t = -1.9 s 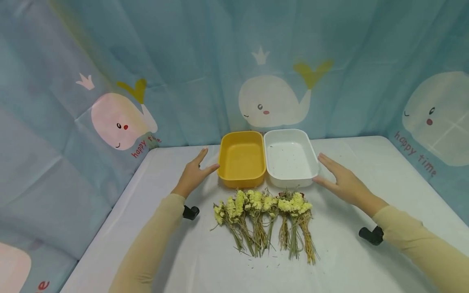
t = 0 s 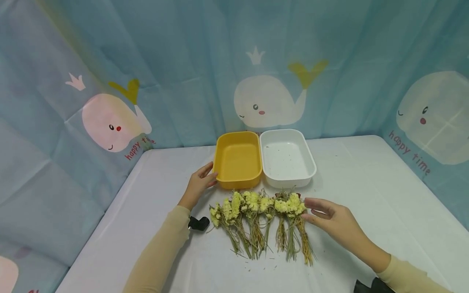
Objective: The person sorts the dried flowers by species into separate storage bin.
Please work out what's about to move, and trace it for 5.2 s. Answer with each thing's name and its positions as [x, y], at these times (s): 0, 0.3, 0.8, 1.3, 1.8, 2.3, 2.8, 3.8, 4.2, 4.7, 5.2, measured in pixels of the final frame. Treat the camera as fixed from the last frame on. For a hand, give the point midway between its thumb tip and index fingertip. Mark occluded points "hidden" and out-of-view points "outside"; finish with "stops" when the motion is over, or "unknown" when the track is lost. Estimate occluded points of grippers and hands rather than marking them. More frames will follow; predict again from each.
yellow dried flower bunch: [291, 218] [291, 218] [291, 218] [291, 218] [289, 217] [288, 217] [289, 217] [291, 207] [290, 201] [291, 187] [291, 162]
right hand: [301, 208] [297, 215] [294, 226] [290, 232] [284, 232] [282, 231] [284, 230] [286, 221] [285, 213] [286, 197] [289, 169]

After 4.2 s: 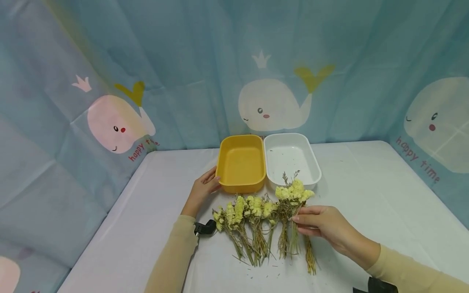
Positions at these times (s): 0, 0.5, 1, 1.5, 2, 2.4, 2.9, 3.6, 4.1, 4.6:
yellow dried flower bunch: [295, 207] [296, 192] [295, 166] [291, 155] [288, 147] [287, 137] [283, 149] [280, 159] [278, 162] [279, 164]
right hand: [289, 219] [290, 203] [293, 174] [289, 161] [286, 152] [284, 143] [280, 154] [276, 164] [275, 168] [276, 170]

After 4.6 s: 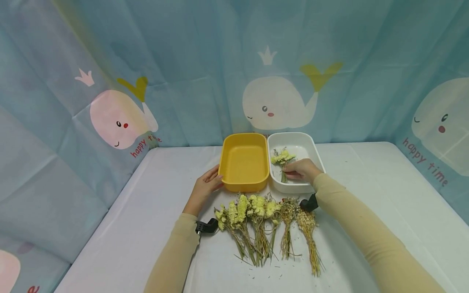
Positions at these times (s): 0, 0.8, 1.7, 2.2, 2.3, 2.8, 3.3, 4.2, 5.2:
beige dried flower bunch with red buds: [309, 233] [309, 233] [309, 233] [309, 233] [309, 233] [309, 233] [309, 233] [309, 232] [299, 230]
right hand: [279, 169] [281, 170] [287, 162] [299, 179] [302, 183] [312, 206] [313, 224] [308, 238] [298, 237]

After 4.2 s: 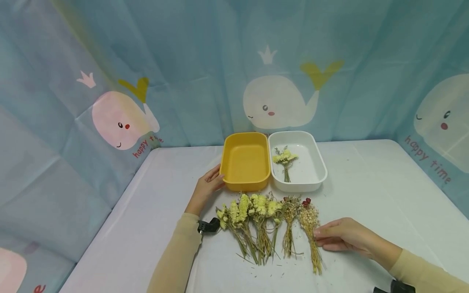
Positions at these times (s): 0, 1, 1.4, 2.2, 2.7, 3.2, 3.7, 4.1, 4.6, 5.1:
beige dried flower bunch with red buds: [311, 230] [301, 229] [300, 226] [299, 228] [300, 227] [302, 224] [299, 226] [289, 216] [280, 211] [269, 186]
right hand: [310, 237] [300, 236] [299, 232] [293, 235] [295, 233] [298, 232] [295, 232] [288, 223] [277, 215] [264, 192]

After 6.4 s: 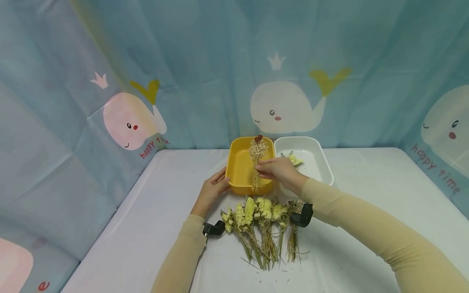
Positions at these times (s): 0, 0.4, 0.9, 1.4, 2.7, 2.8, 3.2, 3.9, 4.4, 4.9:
beige dried flower bunch with red buds: [256, 160] [253, 157] [250, 155] [247, 156] [247, 166] stops
right hand: [254, 166] [249, 162] [245, 160] [241, 161] [243, 170] [243, 168] [247, 159] [286, 193] [295, 206] [297, 222]

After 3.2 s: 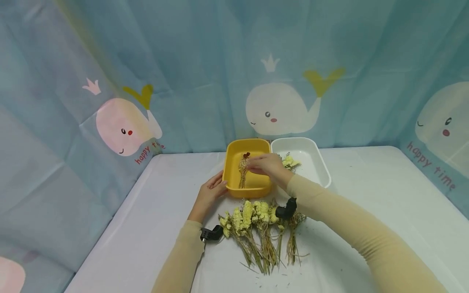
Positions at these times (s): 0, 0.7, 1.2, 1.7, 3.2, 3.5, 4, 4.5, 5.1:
brown dried flower bunch: [292, 230] [292, 230] [292, 230] [292, 230] [286, 224] [286, 224] [289, 223] [297, 224] [305, 223]
right hand: [244, 162] [284, 195] [294, 208] [296, 224] [286, 232] [284, 230] [290, 230] [297, 233] [303, 234]

